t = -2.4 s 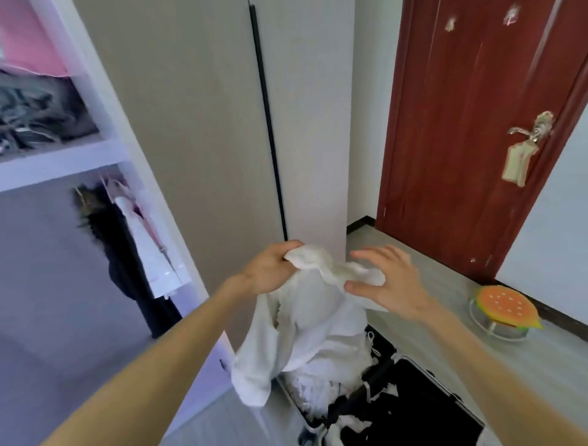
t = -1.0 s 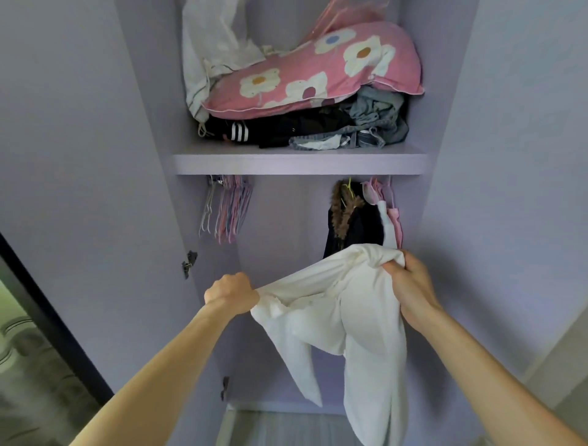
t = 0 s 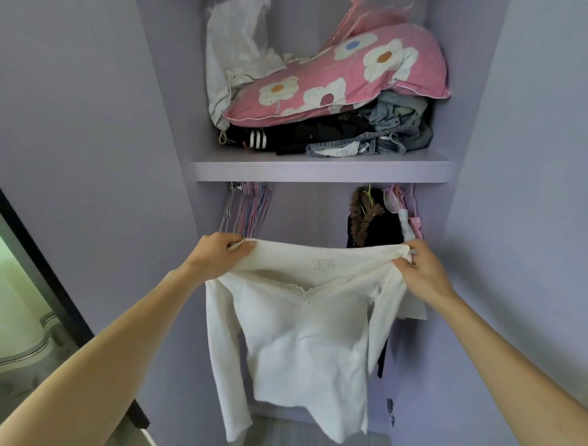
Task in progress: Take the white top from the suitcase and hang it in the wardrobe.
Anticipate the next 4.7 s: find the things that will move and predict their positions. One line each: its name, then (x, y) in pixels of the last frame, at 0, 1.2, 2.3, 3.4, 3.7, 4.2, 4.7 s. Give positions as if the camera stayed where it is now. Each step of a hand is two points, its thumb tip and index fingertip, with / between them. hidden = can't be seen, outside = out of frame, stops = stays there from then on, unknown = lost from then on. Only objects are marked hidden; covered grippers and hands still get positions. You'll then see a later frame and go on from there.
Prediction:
white long-sleeved top: (308, 331) (235, 320) (187, 307) (325, 360) (359, 390) (353, 388) (331, 339)
light blue wire hanger: hidden hidden (254, 212) (328, 268) (400, 303) (392, 334) (408, 299)
left hand: (251, 238)/(235, 258) (233, 248)/(237, 235) (185, 238)/(186, 219) (305, 277)/(313, 290) (370, 301)/(359, 319) (371, 295)/(368, 311) (264, 321)/(256, 324)
right hand: (396, 257)/(396, 251) (304, 245)/(305, 245) (256, 211)/(260, 218) (352, 306)/(368, 325) (414, 276)/(406, 286) (381, 320)/(384, 325) (406, 265)/(411, 268)

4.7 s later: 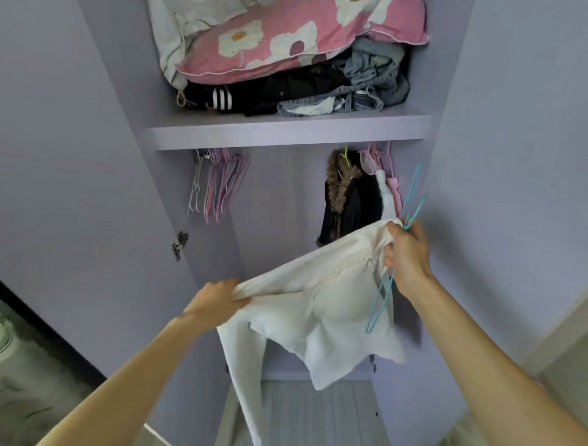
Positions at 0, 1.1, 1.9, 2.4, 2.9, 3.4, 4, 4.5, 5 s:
white long-sleeved top: (317, 308) (283, 313) (260, 280) (258, 277) (278, 292) (290, 289) (285, 298) (284, 298) (334, 297)
light blue wire hanger: (393, 262) (351, 173) (308, 220) (307, 202) (287, 192) (291, 184) (274, 201) (283, 200) (323, 207)
left hand: (247, 296)/(239, 300) (294, 208)/(295, 213) (257, 164)/(263, 166) (226, 149)/(219, 156) (240, 158)/(204, 184) (243, 175)/(241, 189) (272, 175)/(274, 193) (287, 174)/(290, 191) (311, 196)/(301, 174)
right hand: (390, 227)/(396, 230) (372, 183)/(374, 193) (318, 208)/(324, 221) (322, 185)/(339, 200) (281, 170)/(302, 179) (301, 138)/(305, 158) (326, 194)/(332, 216) (345, 222)/(357, 229) (358, 226)/(371, 231)

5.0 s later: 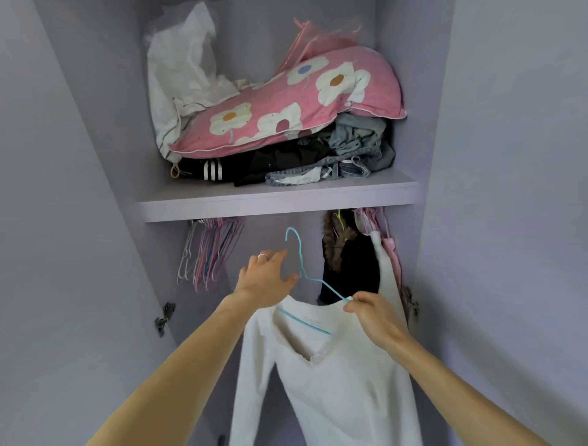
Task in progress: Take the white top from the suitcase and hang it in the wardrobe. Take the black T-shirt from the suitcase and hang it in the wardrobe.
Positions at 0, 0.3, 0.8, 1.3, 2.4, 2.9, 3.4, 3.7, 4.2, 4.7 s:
white long-sleeved top: (329, 382) (345, 347) (325, 289) (327, 279) (318, 285) stops
light blue wire hanger: (305, 290) (313, 273) (308, 234) (318, 229) (300, 221) (300, 221) hidden hidden hidden hidden
left hand: (295, 272)/(286, 247) (277, 220)/(271, 189) (273, 212)/(268, 192) (270, 213)/(264, 194) (273, 218)/(267, 192) (299, 337)/(305, 307) outside outside outside outside
right hand: (347, 306)/(360, 313) (345, 284)/(340, 292) (326, 245)/(322, 245) (333, 244)/(339, 241) (320, 257)/(331, 249) (367, 352)/(365, 339) outside outside outside outside

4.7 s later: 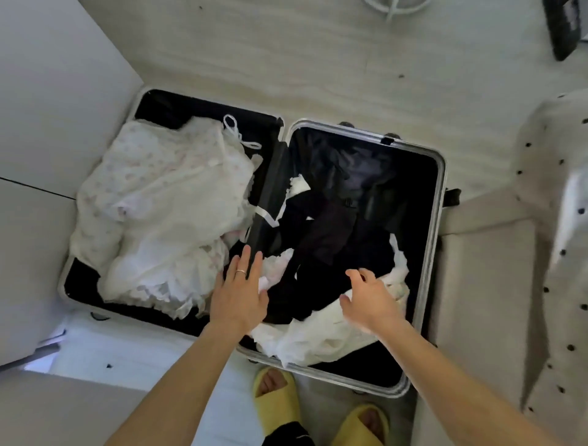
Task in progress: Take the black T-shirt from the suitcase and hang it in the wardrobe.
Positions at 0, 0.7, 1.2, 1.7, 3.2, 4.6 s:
black butterfly T-shirt: (326, 244) (316, 253) (329, 242) hidden hidden hidden
left hand: (265, 285)/(257, 248) (262, 277)/(255, 252) (293, 279)/(276, 216) unknown
right hand: (343, 291)/(349, 266) (323, 245)/(326, 248) (381, 187)/(383, 208) unknown

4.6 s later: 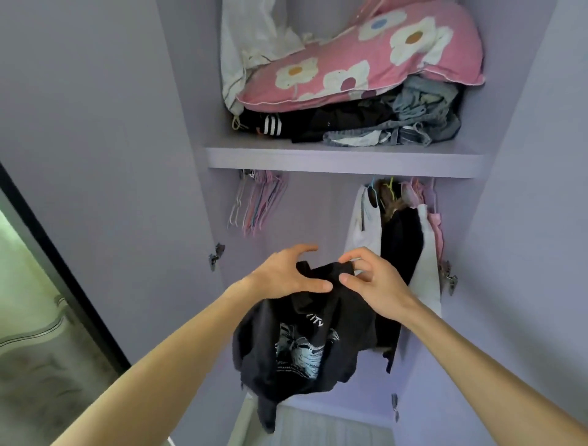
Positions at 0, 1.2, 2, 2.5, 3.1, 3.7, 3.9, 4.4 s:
black butterfly T-shirt: (303, 340) (198, 276) (187, 289) (185, 284) (294, 353) (328, 376) (306, 362) (333, 350)
pink wire hanger: hidden hidden (261, 199) (282, 204) (320, 253) (386, 301) (402, 295) (384, 315)
left hand: (330, 284)/(318, 248) (175, 225)/(185, 211) (188, 218)/(187, 192) (175, 219)/(167, 222) (304, 267)/(303, 292) (354, 298)/(357, 307) (358, 298)/(360, 301) (364, 282)/(363, 284)
right hand: (339, 275)/(339, 262) (262, 215)/(270, 214) (266, 202)/(272, 209) (293, 212)/(292, 225) (362, 280)/(384, 302) (401, 281)/(391, 287) (425, 276)/(424, 287) (364, 296)/(365, 293)

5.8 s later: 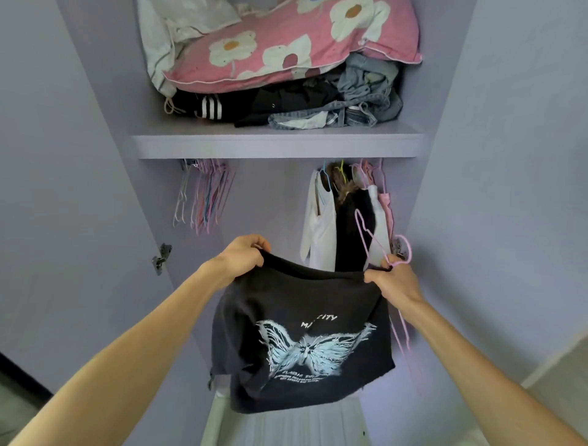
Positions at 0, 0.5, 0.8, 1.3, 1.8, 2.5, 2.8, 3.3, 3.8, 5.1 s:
black butterfly T-shirt: (303, 336) (291, 338) (295, 331) (305, 324) (281, 319) (300, 311) (316, 320) (319, 318) (311, 320) (296, 326)
pink wire hanger: (386, 280) (373, 313) (375, 310) (372, 309) (382, 220) (347, 254) (323, 229) (335, 212) (330, 206) (296, 230)
left hand: (255, 263)/(268, 255) (258, 237)/(270, 227) (236, 256)/(235, 260) (269, 236)/(274, 249) (302, 228)/(305, 235) (244, 209)/(242, 215) (271, 222)/(277, 222) (270, 201)/(271, 205) (292, 206)/(289, 228) (294, 210)/(292, 219)
right hand: (366, 280)/(381, 278) (367, 312)/(363, 307) (363, 296)/(359, 294) (360, 296)/(358, 294) (421, 213)/(418, 233) (339, 249)/(355, 264) (312, 218)/(335, 225) (324, 196)/(343, 215) (323, 179)/(322, 205) (363, 251)/(364, 266)

